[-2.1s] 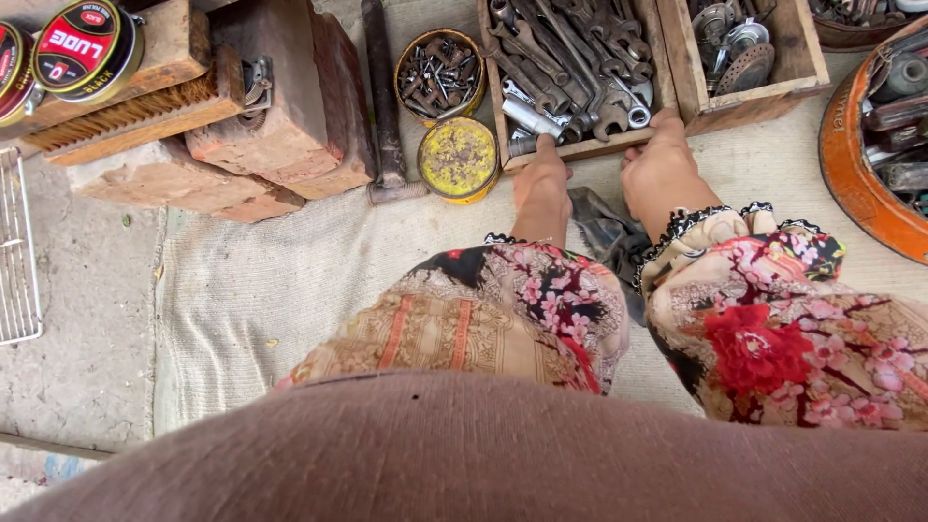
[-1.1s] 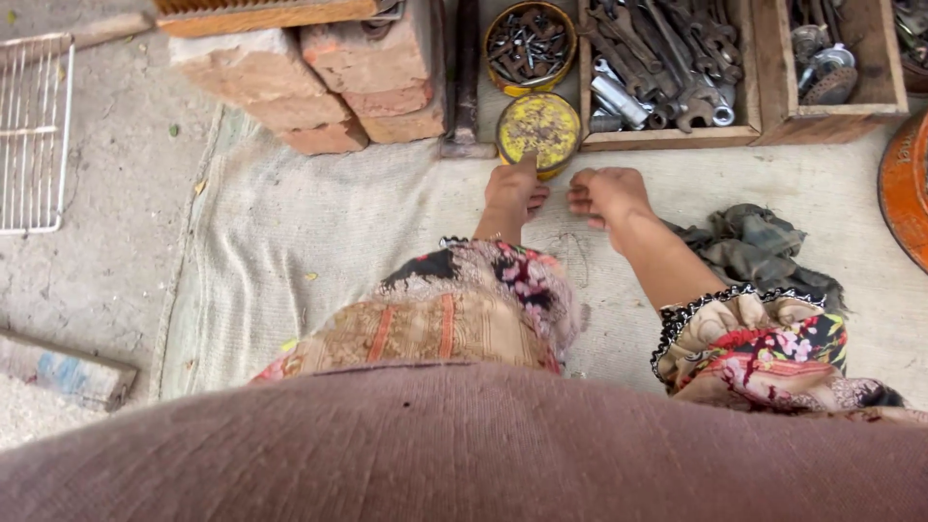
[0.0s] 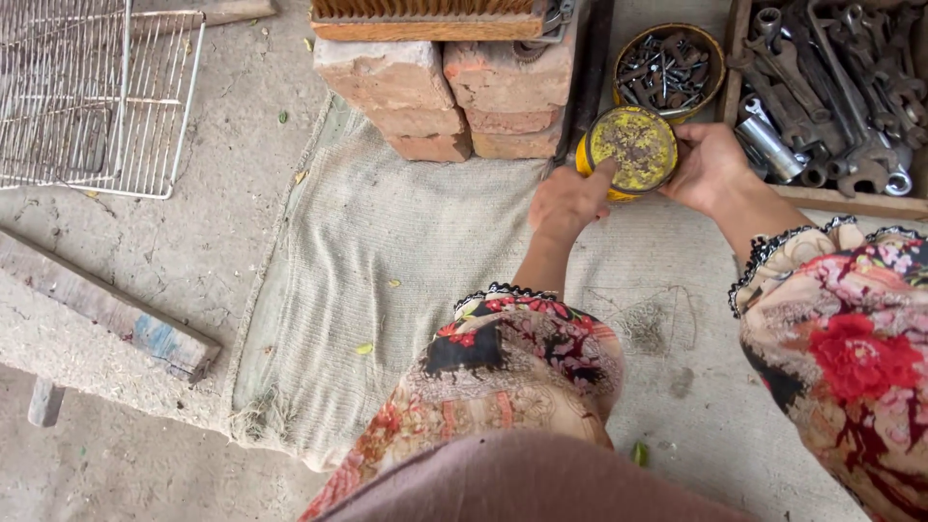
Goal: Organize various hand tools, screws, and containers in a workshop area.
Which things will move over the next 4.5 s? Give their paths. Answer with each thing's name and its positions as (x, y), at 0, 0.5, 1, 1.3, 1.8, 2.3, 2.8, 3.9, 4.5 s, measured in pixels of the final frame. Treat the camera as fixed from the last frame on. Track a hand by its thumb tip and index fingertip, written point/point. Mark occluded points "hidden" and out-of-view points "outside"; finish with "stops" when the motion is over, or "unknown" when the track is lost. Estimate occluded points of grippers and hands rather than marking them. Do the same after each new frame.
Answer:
closed yellow tin with worn lid: (628, 152) (628, 147) (627, 132) (637, 123) (654, 116) (647, 125) (659, 146) stops
open round tin of screws: (668, 73) (668, 73) (668, 73) (668, 73) (668, 73) (668, 73) (668, 73) (654, 45) (663, 60)
left hand: (612, 161)/(595, 202) (610, 155)/(597, 198) (616, 142)/(605, 183) (631, 133)/(618, 179) (649, 138)/(648, 165) (642, 139)/(601, 121) (650, 85)/(642, 50) (628, 125)/(634, 84) (583, 185)/(586, 181)
right hand: (678, 124)/(649, 122) (684, 115)/(666, 101) (699, 80)/(666, 74) (699, 79)/(693, 84) (674, 170)/(660, 174) (685, 176)/(669, 172) (687, 77)/(691, 46) (661, 119)/(667, 78) (597, 198)/(590, 192)

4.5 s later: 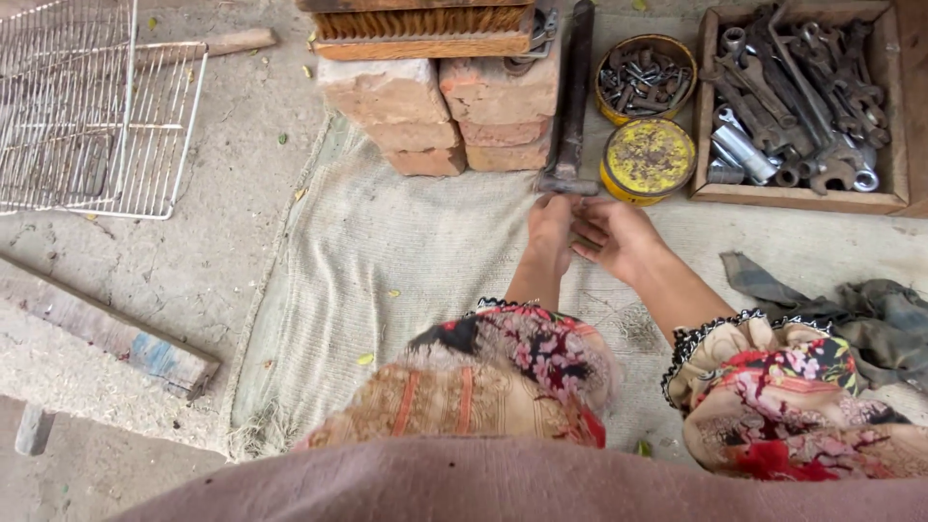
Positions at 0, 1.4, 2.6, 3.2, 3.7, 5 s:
dark grey rag: (863, 322) (863, 322) (693, 330) (655, 359) (649, 380) (663, 471)
left hand: (571, 198)/(573, 195) (629, 384)/(609, 332) (639, 376)/(619, 360) (657, 372)/(616, 345) (654, 376)/(645, 355) (624, 399)/(601, 384)
right hand: (585, 207)/(578, 203) (722, 344)/(748, 304) (661, 396)/(725, 358) (677, 428)/(656, 380) (678, 435)/(664, 389) (686, 499)/(637, 421)

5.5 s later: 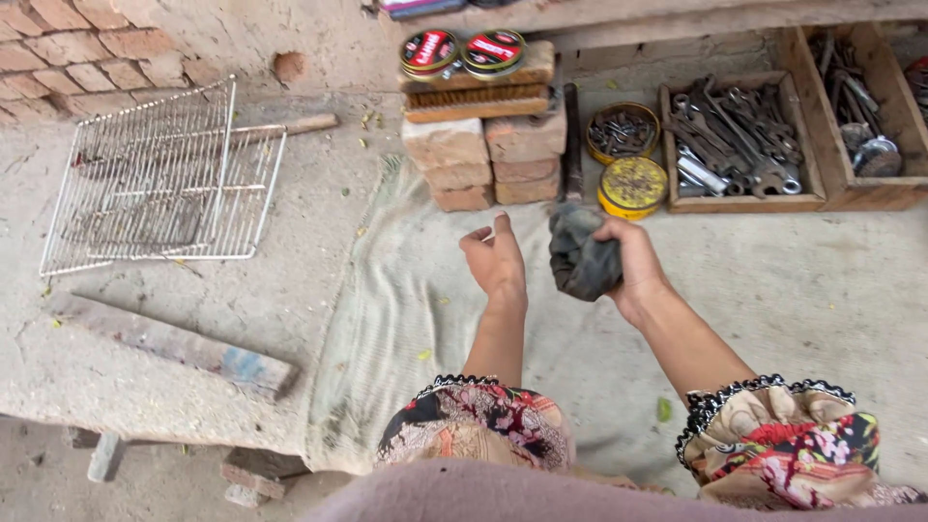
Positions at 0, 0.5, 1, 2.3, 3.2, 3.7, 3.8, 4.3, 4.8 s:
dark grey rag: (584, 254) (543, 161) (481, 234) stops
Lude shoe polish tin with red rim: (429, 54) (429, 54) (425, 71) (526, 260) (515, 262) stops
black Lude shoe polish tin: (493, 54) (493, 54) (476, 67) (588, 270) (552, 248) stops
wooden brush with black bristles: (478, 73) (478, 73) (478, 73) (478, 73) (477, 80) (491, 92) (492, 96) (536, 224) (557, 233)
wooden brush with tan bristles: (477, 103) (477, 103) (477, 103) (477, 103) (486, 117) (502, 128) (503, 132) (537, 200) (505, 253)
left hand: (506, 213)/(490, 233) (429, 82)/(455, 122) (431, 81)/(449, 112) (526, 256)/(526, 274) (418, 96)/(412, 118) (428, 105)/(420, 126) (418, 108)/(421, 131) (467, 185)/(478, 197) (466, 248)/(440, 258)
right hand: (604, 229)/(588, 227) (534, 115)/(521, 126) (511, 65)/(499, 107) (604, 270)/(614, 282) (533, 82)/(530, 131) (537, 95)/(536, 126) (538, 98)/(535, 123) (561, 191)/(545, 209) (574, 217)/(560, 211)

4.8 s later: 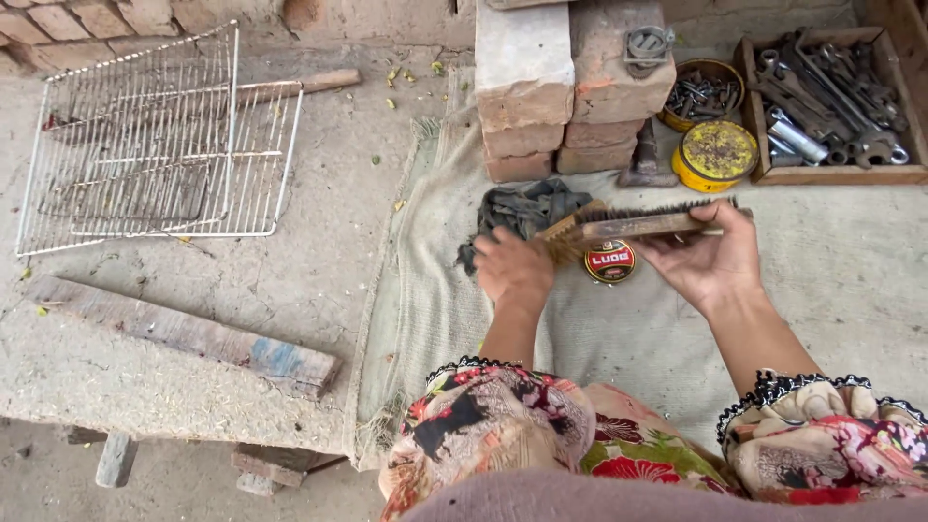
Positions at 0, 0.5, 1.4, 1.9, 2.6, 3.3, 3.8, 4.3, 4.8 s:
wooden brush with black bristles: (660, 222) (617, 108) (590, 43) (613, 32) stops
wooden brush with tan bristles: (567, 233) (568, 260) (568, 260) (568, 260) (584, 233) (587, 256) (605, 201) (647, 59) outside
left hand: (536, 231)/(500, 239) (547, 103)/(542, 109) (523, 76)/(495, 56) (512, 71)/(481, 49) (543, 243)/(530, 229) (544, 248)/(531, 262) (558, 205)/(522, 196) (593, 81)/(537, 39) (574, 20)/outside
right hand: (700, 207)/(666, 195) (683, 102)/(695, 87) (649, 75)/(675, 52) (647, 77)/(677, 44) (620, 253)/(639, 229) (615, 227)/(643, 233) (669, 192)/(687, 190) (691, 82)/(742, 46) (679, 10)/outside

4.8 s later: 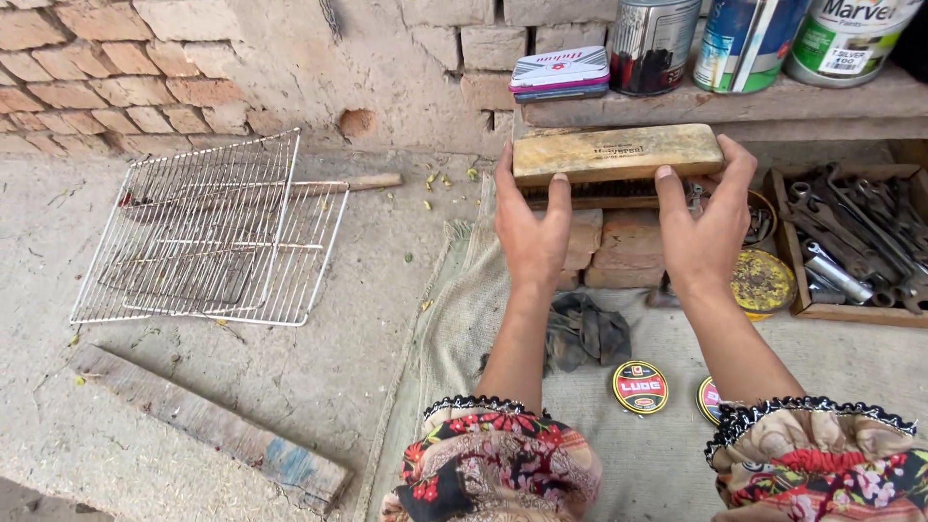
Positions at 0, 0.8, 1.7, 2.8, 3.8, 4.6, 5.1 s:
Lude shoe polish tin with red rim: (639, 387) (639, 387) (639, 387) (639, 387) (639, 348) (632, 361) (632, 343)
black Lude shoe polish tin: (710, 399) (710, 399) (710, 399) (710, 399) (723, 361) (711, 370) (721, 372)
wooden brush with tan bristles: (618, 154) (605, 143) (607, 145) (598, 135) stops
left hand: (561, 180)/(504, 143) (558, 154)/(505, 134) (559, 156)/(521, 126) (572, 165)/(508, 142) (657, 380)/(624, 323) (654, 395)/(609, 347) (661, 371)/(605, 337)
right hand: (664, 173)/(721, 138) (655, 166)/(691, 131) (660, 174)/(685, 146) (676, 196)/(716, 152) (708, 379)/(738, 343) (696, 402)/(724, 353) (697, 394)/(732, 362)

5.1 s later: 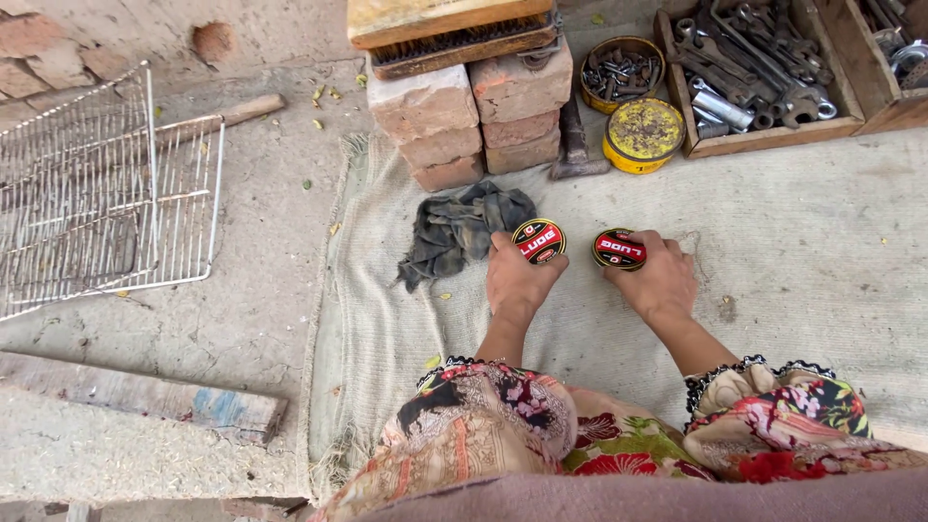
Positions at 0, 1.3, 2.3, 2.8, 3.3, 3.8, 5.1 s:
Lude shoe polish tin with red rim: (538, 242) (437, 264) (446, 247) (438, 231) (324, 103) (311, 0) outside
black Lude shoe polish tin: (621, 249) outside outside stops
left hand: (565, 263)/(511, 242) (471, 275)/(418, 260) (476, 266)/(429, 237) (474, 252)/(423, 211) (392, 131)/(302, 93) (374, 27)/outside outside
right hand: (605, 277)/(634, 238) (443, 19)/outside (506, 162)/(530, 139) (480, 240)/(474, 194) (425, 152)/(433, 103) (398, 80)/outside outside

